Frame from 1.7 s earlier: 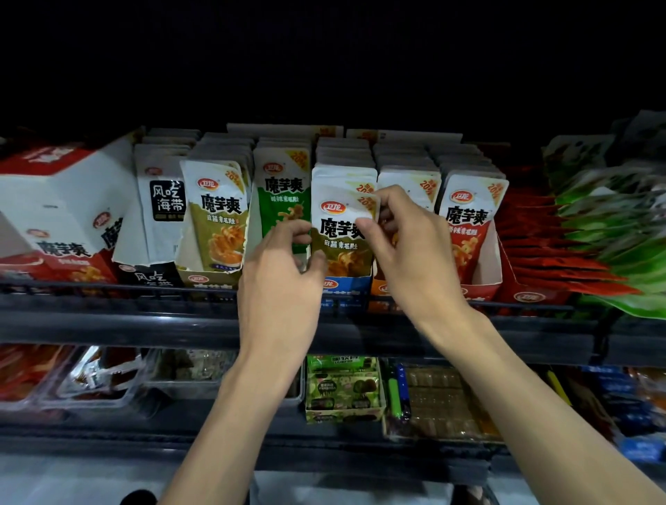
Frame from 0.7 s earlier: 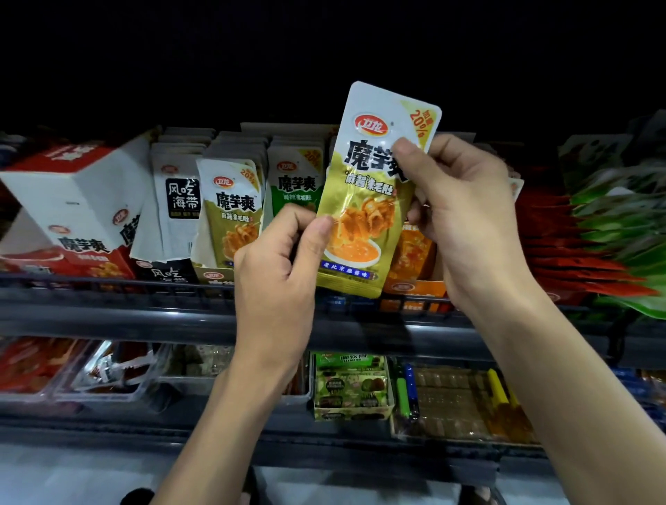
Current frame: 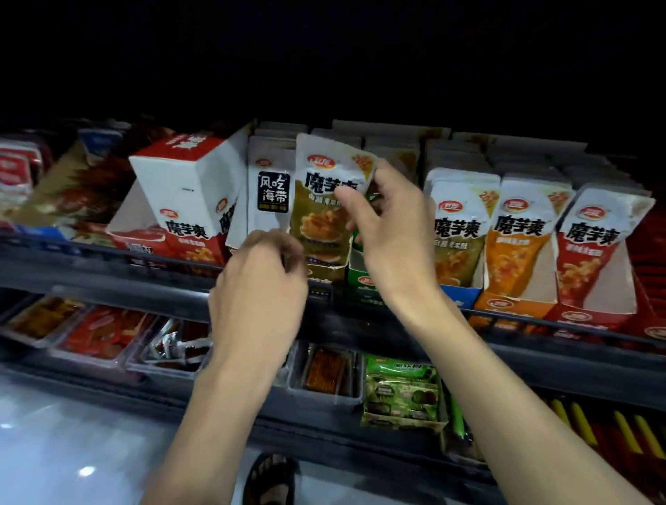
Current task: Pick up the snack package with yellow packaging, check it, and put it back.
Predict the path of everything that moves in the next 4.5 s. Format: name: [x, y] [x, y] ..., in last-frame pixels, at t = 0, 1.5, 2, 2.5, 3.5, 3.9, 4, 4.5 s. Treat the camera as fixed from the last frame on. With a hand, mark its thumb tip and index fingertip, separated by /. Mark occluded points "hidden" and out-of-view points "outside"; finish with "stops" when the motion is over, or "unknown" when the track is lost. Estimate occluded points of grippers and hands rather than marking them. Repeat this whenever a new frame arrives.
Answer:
yellow snack packet: [328, 198] [341, 211] [341, 211] [341, 211] [341, 211] [341, 211] hidden hidden
yellow snack packet: [458, 229] [458, 229] [463, 237] [533, 191] [467, 189] [361, 153] [334, 183] [324, 215]
left hand: [292, 245]/[302, 246] [430, 259]/[427, 229] [440, 260]/[429, 230] [457, 235]/[457, 243] [401, 219]/[408, 246] [308, 235]/[301, 223] [305, 244]/[304, 238] [318, 253]/[312, 245]
right hand: [341, 184]/[344, 180] [487, 226]/[488, 186] [484, 226]/[489, 218] [566, 165]/[543, 176] [486, 172]/[481, 164] [385, 161]/[387, 168] [356, 179]/[363, 189] [346, 205]/[362, 199]

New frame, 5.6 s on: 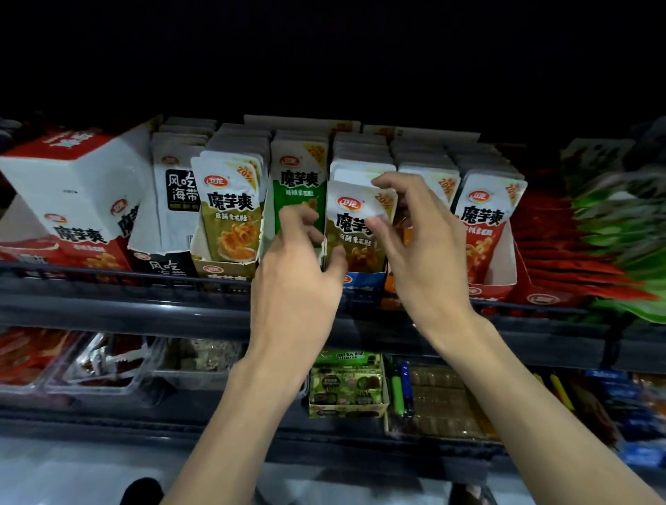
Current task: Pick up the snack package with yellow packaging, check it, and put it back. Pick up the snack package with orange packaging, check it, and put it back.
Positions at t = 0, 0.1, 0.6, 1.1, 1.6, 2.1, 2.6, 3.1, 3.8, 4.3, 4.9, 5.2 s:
yellow snack packet: [358, 230] [358, 230] [401, 187] [362, 217] [296, 217] [239, 147] [232, 211] stops
orange snack packet: hidden hidden hidden hidden hidden hidden [358, 220] [358, 220] [358, 220] [359, 222] [386, 185] [407, 203]
left hand: [344, 242]/[321, 216] [346, 245]/[322, 216] [346, 222]/[345, 219] [323, 220]/[323, 257] [254, 207]/[271, 240] [185, 238]/[193, 232] [202, 248]/[201, 238] [218, 242]/[210, 227] [326, 255]/[328, 263] [326, 259]/[329, 266] [344, 228]/[331, 208] [375, 238]/[368, 272]
right hand: [372, 216]/[378, 183] [373, 215]/[380, 198] [442, 154]/[438, 140] [389, 168]/[392, 202] [317, 187]/[310, 199] [262, 142]/[254, 154] [239, 206]/[258, 206] [252, 204]/[276, 215] [380, 215]/[390, 174] [373, 216]/[391, 172] [426, 158]/[433, 142] [448, 150]/[436, 147]

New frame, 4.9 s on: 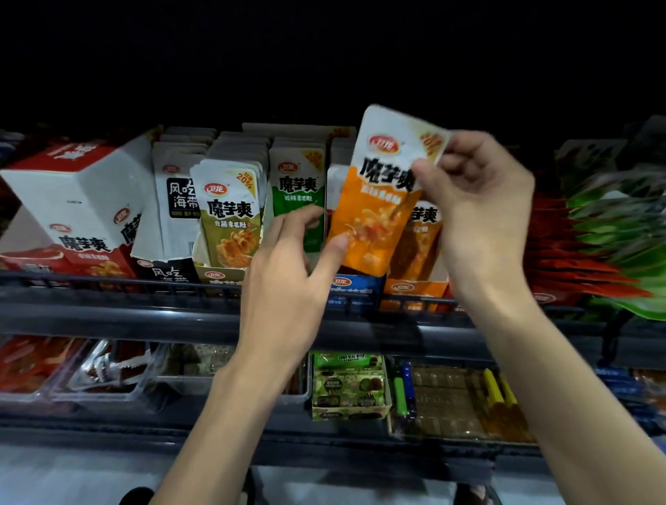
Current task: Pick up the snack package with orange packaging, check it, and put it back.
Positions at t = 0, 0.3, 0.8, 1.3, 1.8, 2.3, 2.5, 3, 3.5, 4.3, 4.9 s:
orange snack packet: [382, 190] [403, 207] [410, 206] [478, 143] [423, 225] [416, 227] [416, 227] [400, 223] stops
orange snack packet: hidden [359, 218] [359, 218] [359, 218] [359, 218] [359, 218] [359, 218] [359, 218] [356, 223] [407, 183] [417, 192]
left hand: [342, 232]/[330, 212] [372, 241]/[366, 275] [377, 244]/[369, 272] [376, 268]/[376, 251] [395, 282]/[396, 270] [392, 283]/[395, 273] [391, 282]/[394, 274] [331, 255]/[336, 249] [331, 266]/[335, 270] [370, 243]/[365, 272] [383, 253]/[373, 280]
right hand: [420, 163]/[427, 147] [442, 155]/[429, 152] [449, 153]/[442, 159] [500, 127]/[488, 125] [434, 202]/[440, 195] [423, 241]/[434, 172] [426, 240]/[438, 171] [384, 215]/[396, 163] [374, 209]/[385, 183] [442, 133]/[424, 148] [452, 138]/[436, 158]

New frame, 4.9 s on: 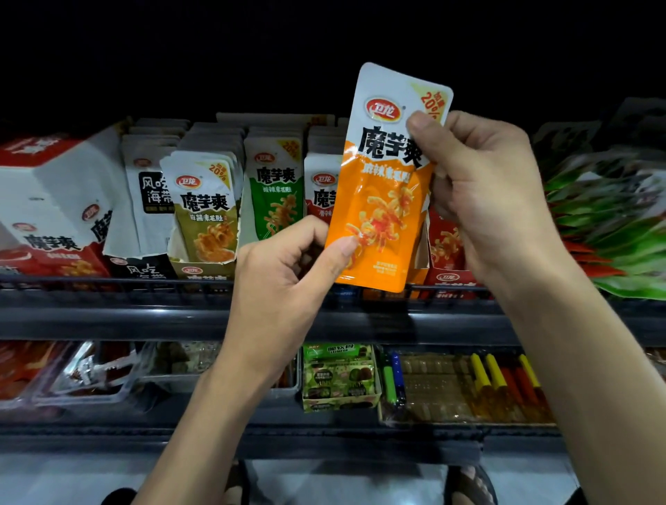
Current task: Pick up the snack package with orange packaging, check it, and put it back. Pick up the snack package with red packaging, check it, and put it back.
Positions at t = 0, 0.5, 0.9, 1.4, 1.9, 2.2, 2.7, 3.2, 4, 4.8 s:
orange snack packet: [389, 177] [460, 129] [408, 214] [401, 215] [412, 204] stops
red snack packet: [321, 196] [321, 196] [321, 196] [321, 196] [321, 196] [321, 196] [332, 210] [383, 179] [445, 193] [480, 209]
left hand: [356, 239]/[348, 267] [366, 254]/[367, 244] [373, 275]/[378, 264] [370, 273]/[372, 264] [311, 248]/[314, 238] [308, 257]/[309, 250] [314, 245]/[298, 226] [368, 242]/[368, 261] [408, 254]/[398, 258] [425, 287]/[425, 256]
right hand: [422, 120]/[407, 141] [481, 108]/[472, 106] [415, 192]/[414, 188] [395, 220]/[430, 158] [360, 201]/[371, 147] [342, 206]/[354, 154] [345, 188]/[347, 178] [405, 134]/[394, 154] [430, 155]/[424, 145] [472, 185]/[479, 175]

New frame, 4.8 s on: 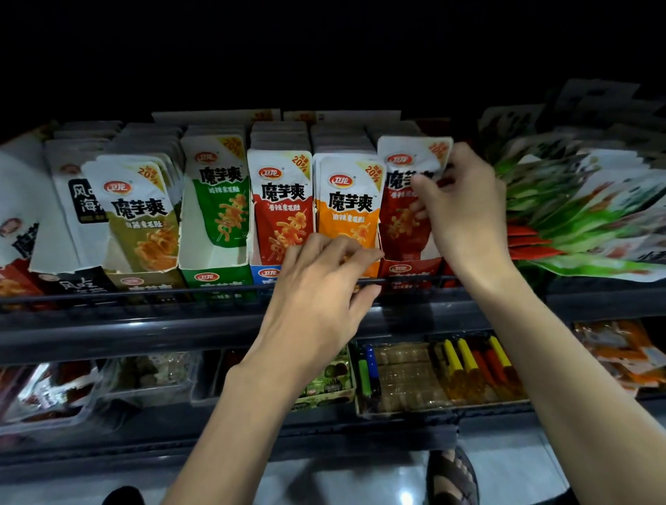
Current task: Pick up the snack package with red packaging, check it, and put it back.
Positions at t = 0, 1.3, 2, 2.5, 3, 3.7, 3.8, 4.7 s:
red snack packet: [409, 198] [371, 212] [371, 212] [371, 212] [371, 212] [371, 212] [371, 212] hidden
red snack packet: [282, 203] [282, 203] [278, 207] [271, 180] [316, 161] [473, 123] [451, 150] [400, 204]
left hand: [374, 281]/[375, 249] [303, 249]/[303, 237] [251, 253]/[250, 239] [254, 229]/[226, 201] [294, 241]/[290, 260] [359, 258]/[362, 238] [372, 270]/[374, 242] [345, 255]/[351, 239]
right hand: [416, 174]/[422, 163] [366, 183]/[378, 157] [283, 194]/[287, 163] [292, 126]/[306, 120] [332, 107]/[329, 119] [483, 112]/[533, 71] [465, 134]/[528, 72] [408, 205]/[420, 134]

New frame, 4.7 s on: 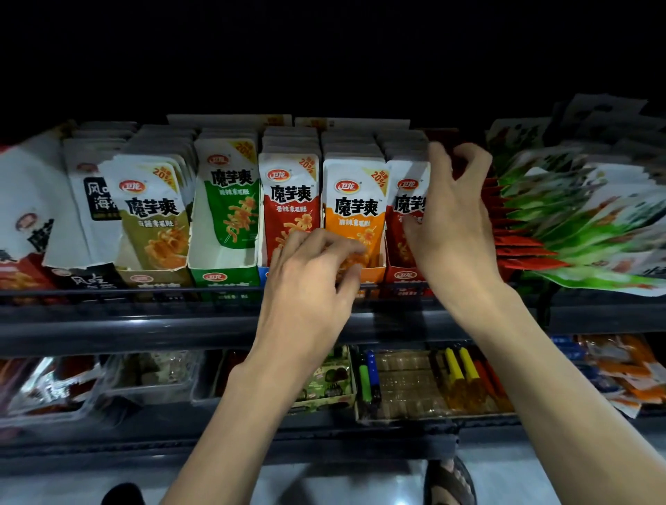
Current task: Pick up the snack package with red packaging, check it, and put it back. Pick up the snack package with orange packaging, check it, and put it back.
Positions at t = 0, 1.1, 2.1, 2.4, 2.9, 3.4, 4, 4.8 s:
red snack packet: [290, 205] [290, 211] [310, 181] [299, 196] [359, 169] [447, 181] [413, 214] [394, 204]
left hand: [352, 260]/[358, 244] [262, 259]/[265, 261] [286, 233]/[293, 242] [284, 228]/[296, 219] [324, 228]/[327, 229] [386, 276]/[387, 253] [387, 275]/[392, 256] [315, 247]/[322, 239]
right hand: [415, 212]/[430, 144] [293, 187]/[299, 168] [346, 120]/[340, 126] [327, 136]/[324, 141] [376, 125]/[383, 122] [454, 140]/[483, 114] [417, 214]/[426, 161] [383, 191]/[394, 146]

